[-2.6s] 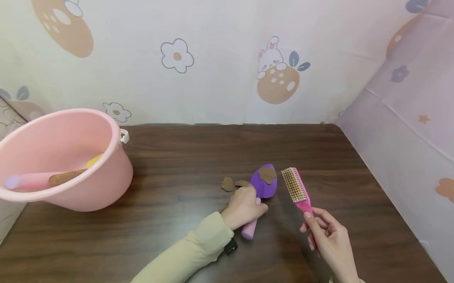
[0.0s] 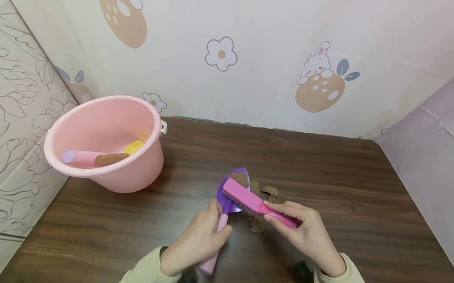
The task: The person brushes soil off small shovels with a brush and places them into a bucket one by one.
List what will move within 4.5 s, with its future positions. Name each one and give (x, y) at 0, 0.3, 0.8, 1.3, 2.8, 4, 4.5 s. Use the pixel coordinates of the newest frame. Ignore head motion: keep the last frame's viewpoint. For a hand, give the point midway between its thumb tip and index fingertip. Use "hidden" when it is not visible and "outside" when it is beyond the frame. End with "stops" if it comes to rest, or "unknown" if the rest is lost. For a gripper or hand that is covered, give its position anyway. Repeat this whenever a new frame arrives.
purple shovel with pink handle: (226, 209) (225, 208) (224, 209) (221, 210) (229, 219) (231, 219) (225, 219)
pink scrub brush: (257, 204) (259, 201) (263, 193) (289, 179) (291, 179) (252, 211) (284, 185)
flat brown soil clump: (240, 179) (241, 178) (239, 178) (237, 179) hidden (270, 166) (270, 166)
left hand: (231, 223) (230, 222) (228, 222) (226, 223) (232, 232) (235, 235) (230, 234)
right hand: (275, 216) (275, 212) (280, 205) (299, 191) (296, 194) (268, 224) (294, 201)

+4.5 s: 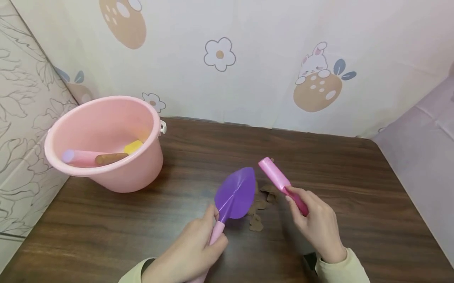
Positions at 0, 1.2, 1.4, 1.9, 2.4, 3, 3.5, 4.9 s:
purple shovel with pink handle: (223, 216) (192, 190) (178, 179) (145, 160) (123, 148) (113, 148) (108, 142) hidden
pink scrub brush: (282, 183) (272, 196) (272, 196) (271, 199) stops
left hand: (228, 231) (195, 206) (183, 195) (150, 175) (127, 164) (117, 161) (110, 156) unknown
right hand: (292, 199) (286, 207) (286, 207) (285, 209) (286, 210) stops

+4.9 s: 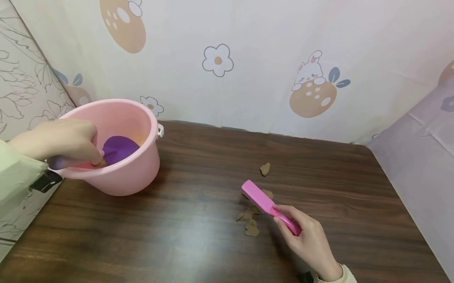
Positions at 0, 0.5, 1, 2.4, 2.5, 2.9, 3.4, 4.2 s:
purple shovel with pink handle: hidden (115, 156) (114, 160) (105, 158) stops
pink scrub brush: (268, 205) (268, 206) (269, 206) (281, 205) (283, 206) (292, 205) (293, 205) hidden
right hand: (283, 217) (283, 218) (284, 219) (295, 218) (295, 218) (302, 217) (303, 215) unknown

